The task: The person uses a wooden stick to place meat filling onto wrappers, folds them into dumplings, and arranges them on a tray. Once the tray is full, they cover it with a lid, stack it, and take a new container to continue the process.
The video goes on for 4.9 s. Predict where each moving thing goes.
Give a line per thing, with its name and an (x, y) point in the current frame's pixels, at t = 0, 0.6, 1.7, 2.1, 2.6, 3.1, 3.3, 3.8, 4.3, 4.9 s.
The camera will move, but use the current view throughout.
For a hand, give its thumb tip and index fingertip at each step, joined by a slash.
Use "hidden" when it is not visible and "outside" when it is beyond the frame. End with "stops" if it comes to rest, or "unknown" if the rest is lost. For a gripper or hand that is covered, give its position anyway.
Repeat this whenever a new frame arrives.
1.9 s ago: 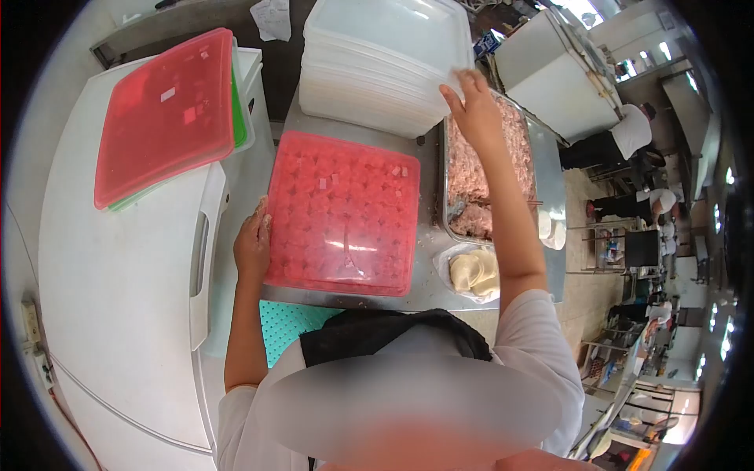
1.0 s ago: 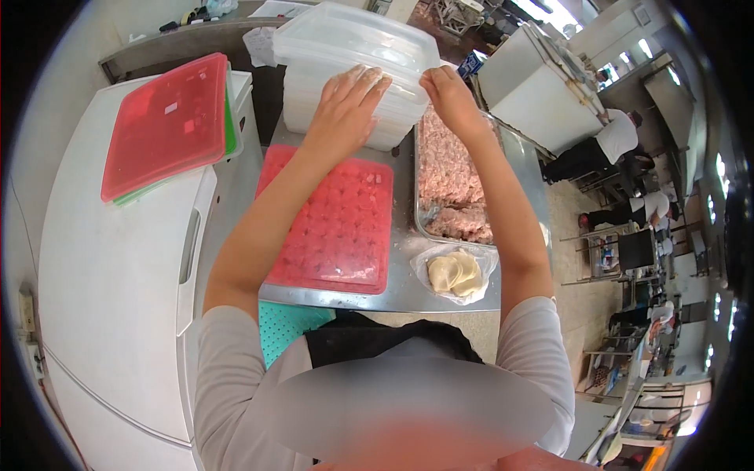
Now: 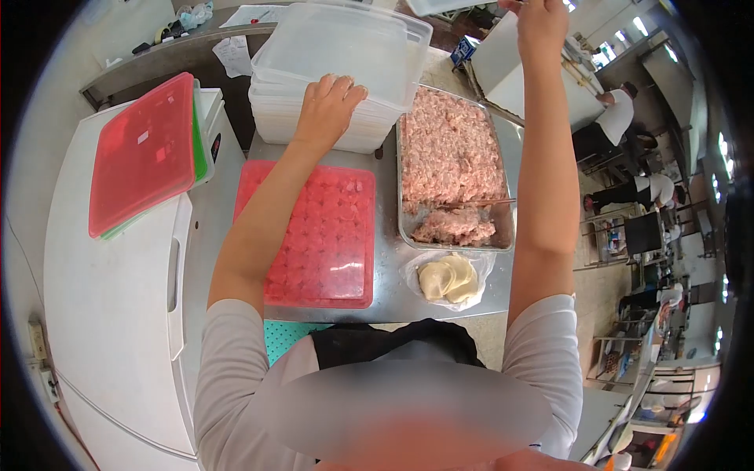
clear plastic container: (448, 5) (301, 182) (315, 232) stops
wooden stick: (483, 203) (483, 203) (503, 210) (512, 210) (505, 206) (509, 177) (488, 184) (472, 133) (440, 139) (492, 191)
left hand: (354, 103)/(363, 95) (194, 216)/(207, 199) (392, 237)/(386, 209) (432, 198)/(427, 176) (437, 196)/(430, 182) (433, 193)/(427, 184) (433, 193)/(427, 184) (431, 194)/(425, 183) (425, 191)/(419, 176) (430, 192)/(420, 178)
right hand: outside (378, 277)/(381, 267) (492, 223)/(490, 217) (499, 209)/(495, 203) (478, 200)/(471, 198) (505, 166)/(497, 166) (487, 175)/(486, 174) (495, 126)/(492, 124) (447, 134)/(449, 134) (480, 182)/(485, 179)

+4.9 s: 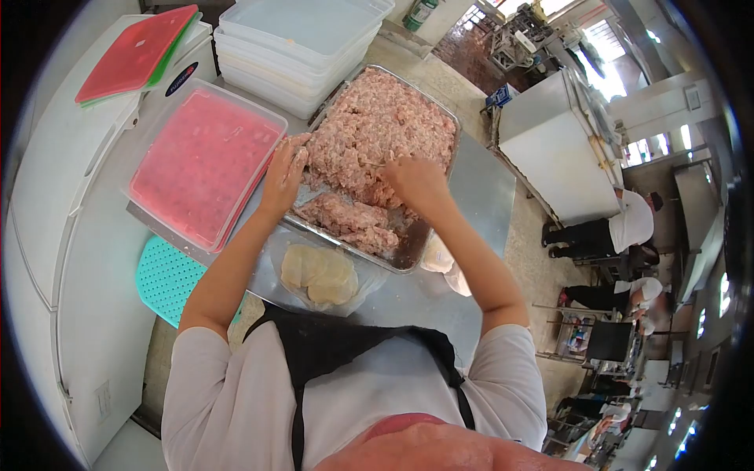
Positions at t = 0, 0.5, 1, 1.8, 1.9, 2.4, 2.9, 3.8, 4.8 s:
wooden stick: (384, 179) (372, 76) (348, 127) (405, 227) (417, 218) (422, 194) (393, 148) (419, 123) (361, 155)
left hand: (305, 153)/(307, 138) (301, 152)/(303, 136) (300, 150)/(303, 133) (304, 153)/(309, 138) (305, 153)/(308, 139) (309, 159)/(310, 142) (309, 161)/(311, 140) (317, 171)/(318, 146) (307, 163)/(309, 140)
right hand: (388, 174)/(399, 174) (394, 73)/(398, 76) (363, 123)/(369, 126) (408, 227)/(418, 227) (432, 219)/(443, 217) (445, 198)/(454, 200) (395, 145)/(410, 151) (443, 130)/(442, 133) (376, 155)/(378, 157)

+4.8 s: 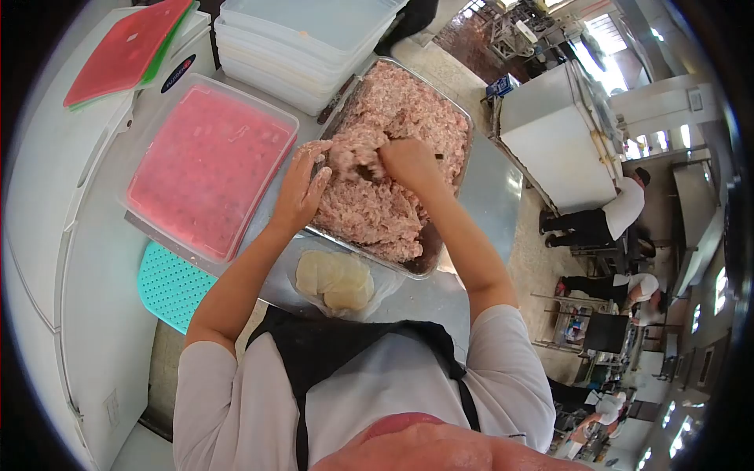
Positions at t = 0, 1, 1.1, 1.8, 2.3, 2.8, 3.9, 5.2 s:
wooden stick: (377, 157) (369, 201) (392, 175) (412, 79) (388, 131) (414, 120) (396, 120) (387, 164)
ground meat filling: (386, 162) (392, 155) (394, 155) (379, 163) (385, 164) (386, 161) (383, 170) (390, 184)
right hand: (393, 157)/(395, 159) (384, 205)/(381, 196) (410, 182)/(402, 178) (420, 81)/(425, 85) (405, 126)/(409, 128) (434, 122)/(438, 124) (398, 117)/(403, 121) (403, 170)/(406, 173)

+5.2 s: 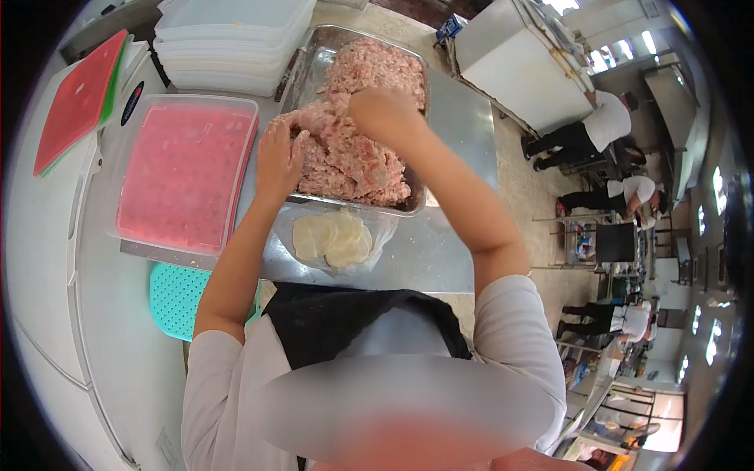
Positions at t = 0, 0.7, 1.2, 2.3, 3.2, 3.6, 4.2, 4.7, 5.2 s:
wooden stick: (348, 112) (413, 171) (386, 129) (393, 52) (379, 108) (428, 76) (397, 63) (365, 92) (385, 70)
right hand: (364, 113)/(368, 116) (414, 175)/(418, 174) (403, 135)/(405, 139) (400, 50)/(404, 52) (376, 116)/(380, 118) (439, 72)/(441, 76) (401, 58)/(407, 61) (374, 89)/(381, 91) (404, 65)/(402, 65)

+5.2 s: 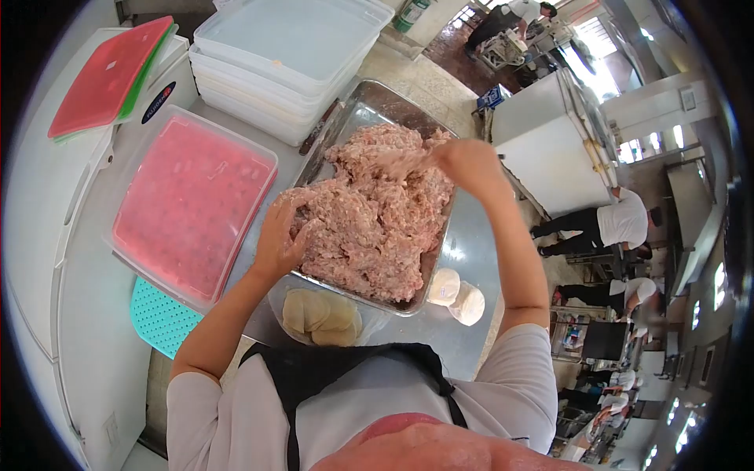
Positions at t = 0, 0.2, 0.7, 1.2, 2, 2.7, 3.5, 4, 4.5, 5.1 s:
wooden stick: (421, 159) (452, 134) (396, 160) (452, 148) (414, 192) (423, 271) (435, 223) (441, 219) (456, 241) (458, 146)
ground meat filling: (372, 210) (374, 209) (366, 213) (374, 214) (367, 220) (378, 223) (378, 233) (375, 221) (388, 233) (366, 220)
right hand: (443, 159)/(440, 158) (454, 132)/(456, 135) (409, 160)/(413, 163) (460, 145)/(471, 150) (416, 198)/(424, 198) (429, 280)/(432, 279) (468, 230)/(467, 232) (448, 225)/(450, 226) (475, 236)/(480, 238) (465, 147)/(469, 149)

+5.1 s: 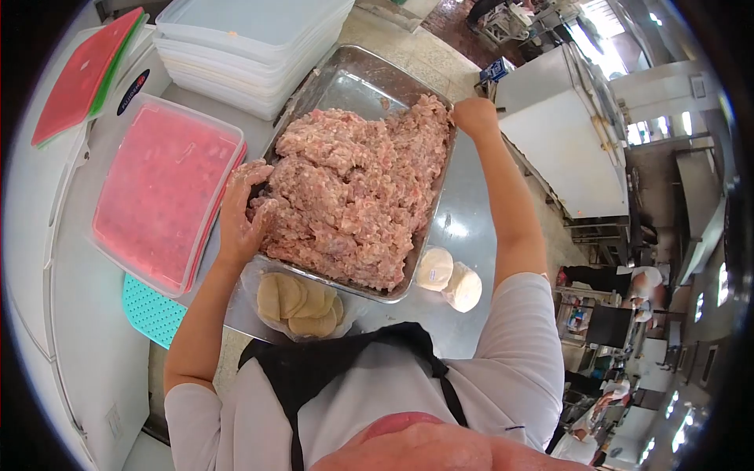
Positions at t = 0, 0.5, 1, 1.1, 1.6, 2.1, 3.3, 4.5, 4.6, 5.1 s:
wooden stick: (451, 113) (436, 190) (440, 234) (462, 181) (449, 139) (423, 191) (429, 147) (457, 175) (431, 165) (416, 255)
ground meat filling: (350, 195) (351, 194) (348, 198) (348, 196) (350, 195) (349, 198) (349, 194) (332, 220) (337, 213) (348, 204)
right hand: (458, 114)/(463, 116) (442, 192)/(451, 195) (457, 236)/(464, 237) (483, 187)/(488, 191) (449, 138)/(461, 145) (431, 192)/(435, 197) (431, 141)/(439, 145) (514, 201)/(510, 202) (467, 185)/(468, 187) (413, 254)/(420, 258)

